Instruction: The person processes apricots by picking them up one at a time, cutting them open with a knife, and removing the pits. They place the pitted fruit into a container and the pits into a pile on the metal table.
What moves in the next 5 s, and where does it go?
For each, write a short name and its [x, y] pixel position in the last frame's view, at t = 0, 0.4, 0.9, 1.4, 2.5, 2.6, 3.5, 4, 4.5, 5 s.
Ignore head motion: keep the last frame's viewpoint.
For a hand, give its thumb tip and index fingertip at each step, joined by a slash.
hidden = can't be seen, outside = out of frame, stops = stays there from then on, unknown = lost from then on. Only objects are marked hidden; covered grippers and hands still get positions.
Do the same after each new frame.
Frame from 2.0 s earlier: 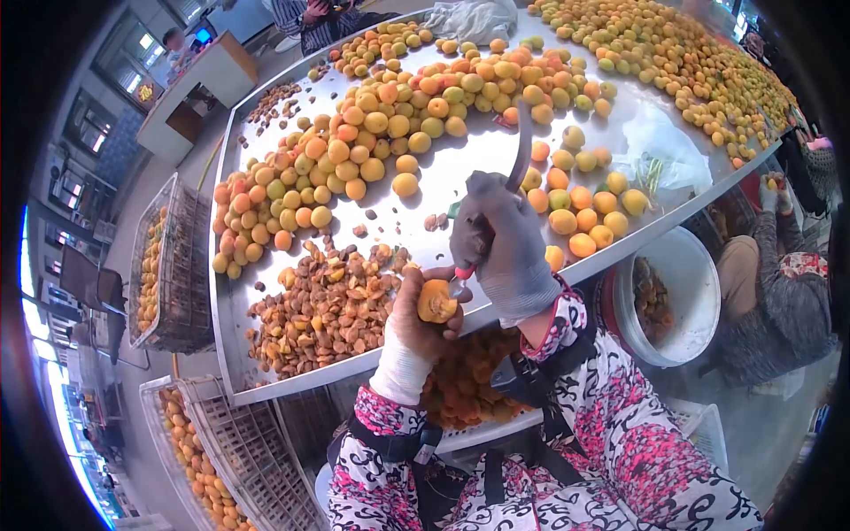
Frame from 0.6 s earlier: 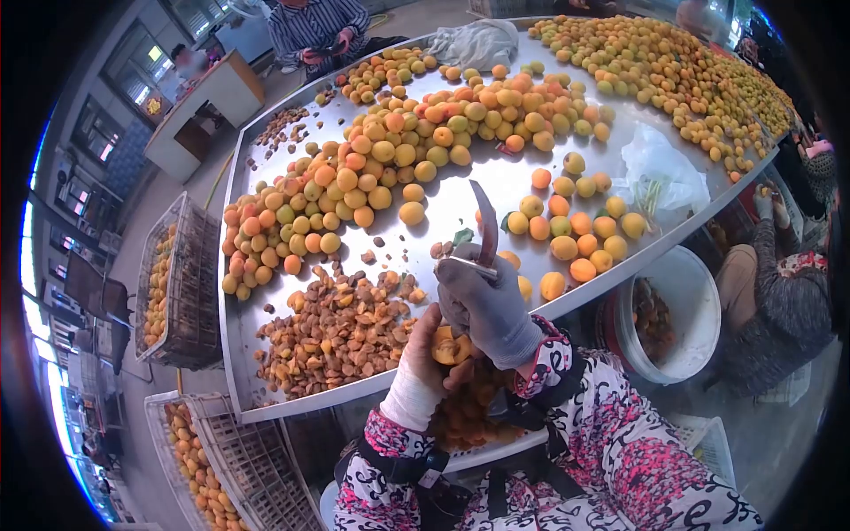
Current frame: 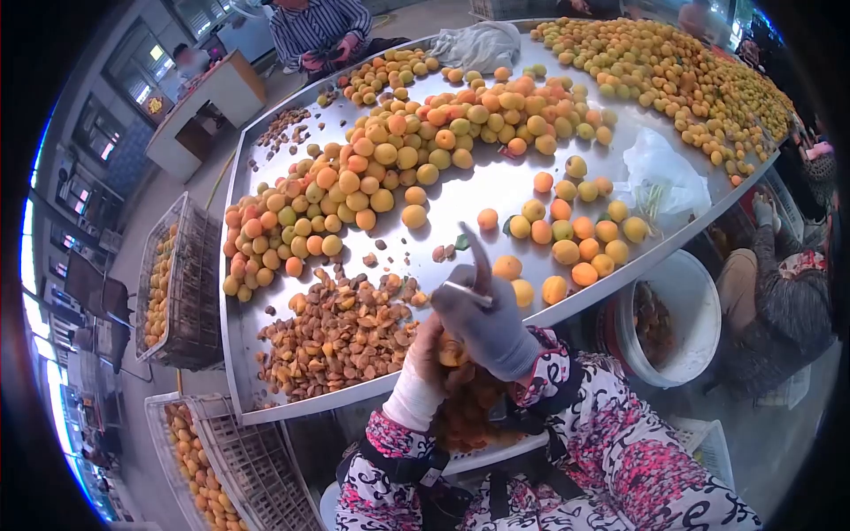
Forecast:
red-handled curved knife: [482, 281] [506, 239] [501, 240] [496, 239] [523, 226] [520, 227] [388, 322] [443, 270] [448, 294] [460, 286]
orange apricot: [450, 350] [447, 354] [448, 355] [445, 352] [458, 342] [457, 343] [417, 322] [397, 310] hidden hidden
left hand: [452, 336]/[455, 317] [458, 343]/[451, 318] [440, 315]/[462, 322] [437, 314]/[464, 328] [435, 310]/[470, 324] [435, 309]/[468, 321] [423, 303]/[448, 295] [377, 290]/[394, 277] [415, 308]/[415, 288] [422, 297]/[426, 291]
right hand: [438, 287]/[443, 300] [473, 245]/[478, 286] [476, 238]/[482, 271] [475, 236]/[471, 270] [502, 221]/[505, 269] [495, 224]/[500, 270] [375, 322]/[392, 318] [417, 284]/[424, 298] [420, 300]/[411, 314] [429, 293]/[436, 291]

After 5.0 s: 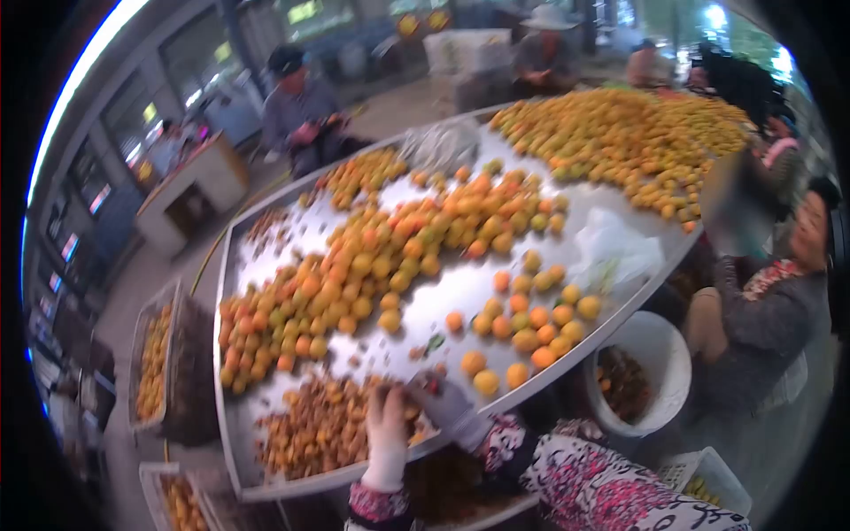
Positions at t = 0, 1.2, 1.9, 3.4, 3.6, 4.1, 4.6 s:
red-handled curved knife: [430, 382] [422, 374] [458, 349] [462, 340] [461, 341] [436, 358] [369, 445]
orange apricot: hidden [391, 398] [419, 417] [420, 425] [418, 426] [416, 432] hidden
left hand: [399, 394]/[402, 389] [382, 393]/[395, 379] [397, 397]/[421, 398] [403, 403]/[425, 403] [404, 405]/[428, 405] [415, 413]/[423, 406] [394, 392]/[405, 386]
right hand: [405, 389]/[411, 387] [401, 379]/[405, 386] [425, 349]/[423, 363] [444, 334]/[446, 370] [448, 332]/[450, 371] [412, 357]/[420, 388] [364, 435]/[369, 427]

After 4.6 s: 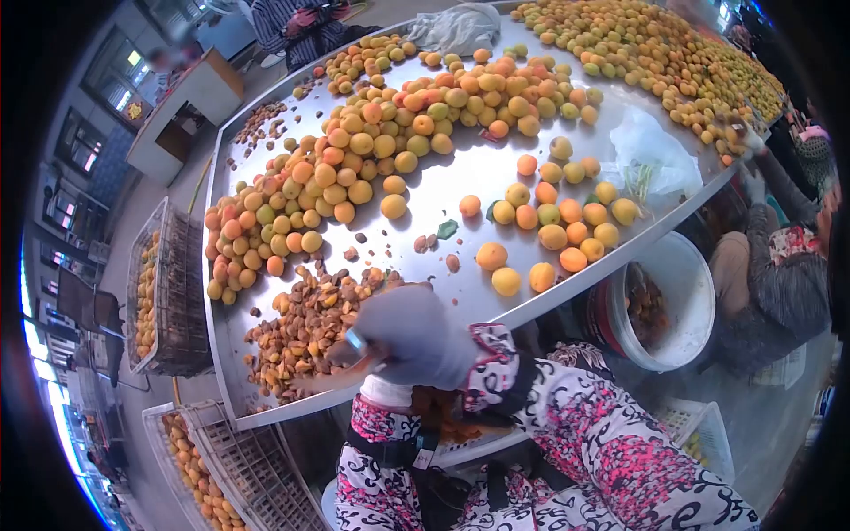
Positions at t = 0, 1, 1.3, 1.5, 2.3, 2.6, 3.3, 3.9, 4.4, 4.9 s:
red-handled curved knife: [359, 369] [425, 293] [412, 292] [424, 274] [433, 271] [408, 292] [423, 279] [482, 247] [432, 266] [430, 275]
orange apricot: hidden hidden [382, 330] [390, 310] [396, 324] hidden hidden hidden hidden hidden
yellow-orange apricot: [493, 256] [493, 256] [493, 256] [493, 256] [493, 256] [493, 256] [493, 256] [463, 278] [433, 300] [406, 307]
left hand: [395, 292]/[408, 284] [373, 277]/[391, 285] [324, 285]/[352, 289] [371, 306]/[381, 288] [412, 312]/[412, 311] [388, 297]/[403, 293] [385, 314]/[398, 313] [421, 358]/[427, 339] [432, 322]/[405, 272] [389, 317]/[399, 278]
right hand: [353, 354]/[358, 343] [409, 313]/[411, 303] [394, 326]/[398, 310] [403, 303]/[409, 296] [408, 292]/[413, 290] [406, 310]/[411, 292] [407, 293]/[413, 277] [481, 264]/[495, 247] [413, 275]/[432, 302] [410, 294]/[422, 312]

